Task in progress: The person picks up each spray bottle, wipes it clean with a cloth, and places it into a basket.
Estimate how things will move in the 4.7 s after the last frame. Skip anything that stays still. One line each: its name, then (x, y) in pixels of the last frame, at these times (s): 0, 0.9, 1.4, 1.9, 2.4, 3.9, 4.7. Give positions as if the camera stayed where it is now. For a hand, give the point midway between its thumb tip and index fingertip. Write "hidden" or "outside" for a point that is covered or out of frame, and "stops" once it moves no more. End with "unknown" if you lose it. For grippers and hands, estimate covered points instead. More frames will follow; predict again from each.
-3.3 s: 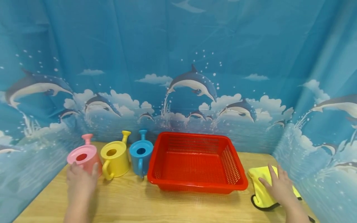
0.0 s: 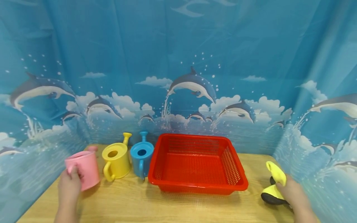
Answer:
pink watering can: (84, 170) (83, 158) (105, 155) (143, 158) (167, 162) (193, 159) (182, 155)
yellow cloth with black trim: (276, 184) (285, 174) (282, 168) (267, 166) (249, 165) (213, 166) (200, 168)
left hand: (71, 170) (69, 161) (91, 156) (128, 155) (153, 157) (189, 163) (179, 164)
right hand: (280, 181) (292, 172) (291, 165) (274, 160) (255, 161) (202, 179) (188, 166)

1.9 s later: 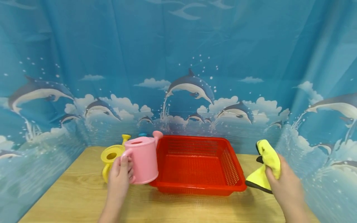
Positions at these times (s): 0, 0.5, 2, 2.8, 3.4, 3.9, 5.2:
pink watering can: (142, 160) (166, 163) (192, 160) (181, 156) stops
yellow cloth with black trim: (266, 166) (247, 165) (212, 167) (199, 169) (198, 180) (197, 164) (198, 178)
left hand: (126, 157) (152, 158) (188, 164) (178, 165) (168, 160) (178, 166) (166, 161)
right hand: (272, 160) (253, 161) (200, 180) (187, 167) (185, 181) (186, 160) (185, 182)

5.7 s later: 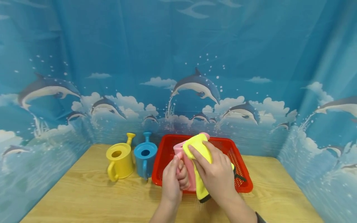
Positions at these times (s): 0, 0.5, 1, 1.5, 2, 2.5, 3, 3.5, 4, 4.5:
yellow cloth with black trim: (199, 158) (202, 162) (209, 179) (206, 160) (204, 160) (204, 176) (209, 168) (207, 157) (205, 176) (207, 174)
left hand: (178, 162) (177, 161) (175, 160) (178, 161) (173, 160) (164, 157) (173, 160) (170, 159) (160, 156) (161, 155)
right hand: (190, 154) (192, 161) (199, 184) (199, 157) (195, 157) (195, 180) (204, 160) (201, 146) (199, 170) (200, 161)

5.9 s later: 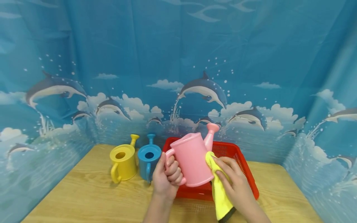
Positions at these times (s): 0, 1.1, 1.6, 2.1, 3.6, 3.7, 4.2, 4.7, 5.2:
pink watering can: (192, 160) (199, 165) (193, 160) (187, 158) (183, 154) (185, 156) (187, 159) (189, 162) (183, 160)
yellow cloth with black trim: (219, 183) (223, 169) (218, 184) (230, 178) (240, 175) (241, 175) (241, 175) (222, 168) (222, 159)
left hand: (164, 160) (173, 165) (164, 164) (169, 162) (186, 174) (186, 175) (190, 179) (196, 182) (193, 179)
right hand: (214, 166) (214, 149) (215, 158) (237, 158) (250, 153) (250, 153) (248, 154) (210, 160) (203, 172)

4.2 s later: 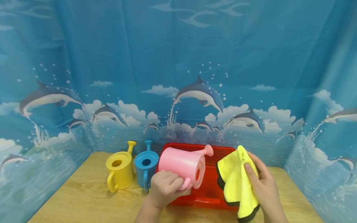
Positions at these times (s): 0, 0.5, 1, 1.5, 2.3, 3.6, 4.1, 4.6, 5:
pink watering can: (182, 165) (184, 168) (178, 166) (179, 174) (175, 170) (186, 183) (179, 176) (188, 187) (186, 184)
yellow cloth with black trim: (238, 180) (218, 174) (218, 165) (204, 176) (205, 177) (202, 181) (221, 185) (197, 177) (198, 175)
left hand: (185, 186) (192, 189) (189, 186) (195, 193) (189, 190) (186, 193) (185, 196) (190, 201) (184, 199)
right hand: (246, 158) (205, 165) (198, 178) (178, 176) (185, 182) (178, 176) (197, 183) (173, 170) (174, 169)

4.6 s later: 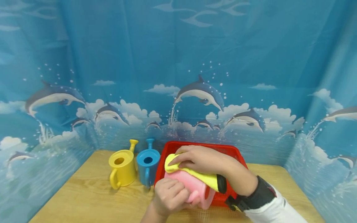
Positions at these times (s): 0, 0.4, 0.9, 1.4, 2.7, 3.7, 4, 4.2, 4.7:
pink watering can: (189, 183) (187, 181) (187, 179) (188, 181) (185, 180) (181, 180) (182, 182) (182, 181) (186, 184)
yellow cloth with black trim: (197, 174) (199, 172) (228, 178) (202, 171) (216, 176) (212, 175) (221, 181) (225, 184) (216, 180)
left hand: (190, 197) (185, 195) (186, 195) (188, 197) (180, 193) (173, 193) (173, 194) (172, 192) (178, 198)
right hand: (174, 167) (176, 166) (202, 168) (178, 162) (188, 161) (185, 160) (195, 163) (200, 166) (187, 162)

